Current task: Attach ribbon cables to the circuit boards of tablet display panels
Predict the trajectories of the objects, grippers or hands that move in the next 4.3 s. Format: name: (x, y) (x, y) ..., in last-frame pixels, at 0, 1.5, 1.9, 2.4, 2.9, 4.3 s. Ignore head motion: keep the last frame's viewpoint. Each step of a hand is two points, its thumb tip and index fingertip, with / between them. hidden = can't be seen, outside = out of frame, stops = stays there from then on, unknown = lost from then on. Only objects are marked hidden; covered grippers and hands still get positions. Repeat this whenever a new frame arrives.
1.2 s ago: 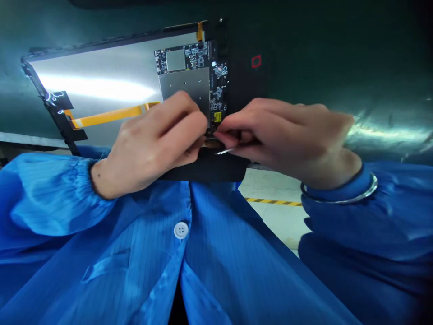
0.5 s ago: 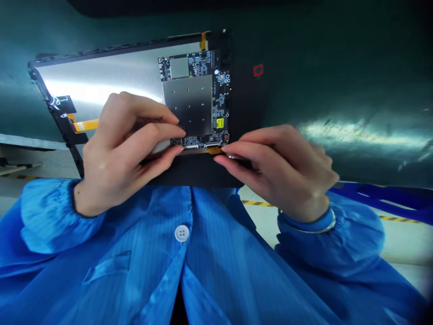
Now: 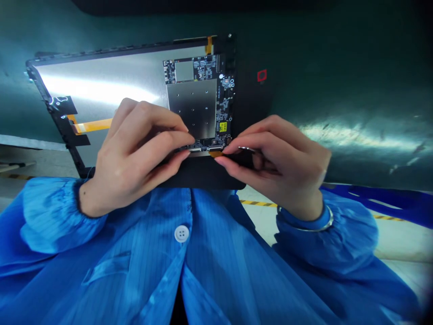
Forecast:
metal tweezers: (250, 150) (255, 147) (236, 170) (231, 172) (226, 173) (221, 171)
left hand: (182, 155)/(191, 140) (191, 164)/(217, 144) (190, 161)/(215, 144) (188, 165)/(201, 151) (187, 166)/(201, 153) (186, 161)/(207, 147)

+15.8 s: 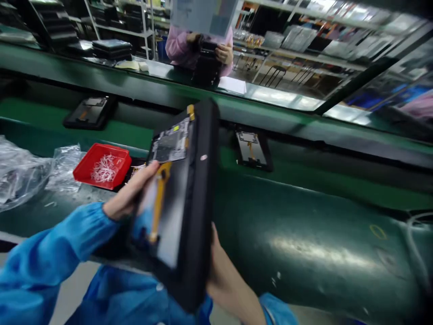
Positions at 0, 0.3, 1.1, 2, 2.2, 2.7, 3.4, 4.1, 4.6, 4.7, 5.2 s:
tablet display panel with circuit board: (173, 190) (113, 246) (130, 250) stops
metal tweezers: hidden (217, 209) (177, 183) (172, 192) (171, 197) (166, 210) (182, 236) (174, 237) (187, 217) (182, 220) (183, 215)
small white and amber ribbon cable: hidden hidden hidden (152, 197) (151, 199) (157, 203) (161, 228) (159, 227) (161, 228) stops
left hand: (161, 163)/(170, 170) (120, 231)/(150, 191) (161, 186)/(162, 186) (147, 197)/(141, 202) (143, 199)/(138, 206) (152, 210)/(155, 209) unknown

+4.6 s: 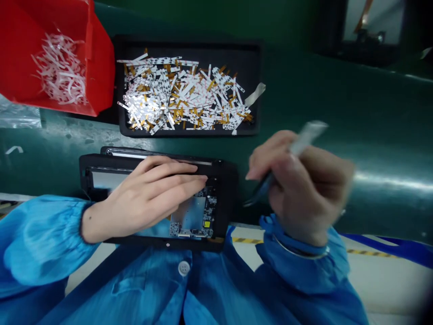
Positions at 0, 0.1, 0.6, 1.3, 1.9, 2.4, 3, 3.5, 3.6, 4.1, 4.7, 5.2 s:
metal tweezers: (284, 164) (253, 167) (250, 155) (253, 158) (256, 157) (258, 163) (252, 258) (230, 262) (227, 263) (215, 270) (208, 260) (206, 259)
small white and amber ribbon cable: (197, 178) (198, 178) (203, 179) (204, 181) (204, 180) (204, 182) (206, 186) stops
left hand: (186, 198)/(204, 184) (185, 198)/(204, 184) (184, 201)/(200, 197) (179, 207)/(202, 200) (181, 208)/(202, 199) (182, 207)/(203, 193) (189, 218)/(203, 210) (208, 234)/(201, 228) (208, 234)/(202, 229) (208, 233)/(204, 225) (203, 233)/(202, 223) (198, 233)/(201, 228)
right hand: (276, 152)/(242, 179) (259, 144)/(251, 162) (224, 164)/(246, 154) (227, 165)/(254, 155) (229, 163)/(251, 156) (226, 175)/(252, 166) (230, 246)/(232, 249) (210, 242)/(213, 245) (211, 240)/(210, 245) (208, 245)/(203, 253) (201, 246)/(200, 247) (202, 244)/(199, 246)

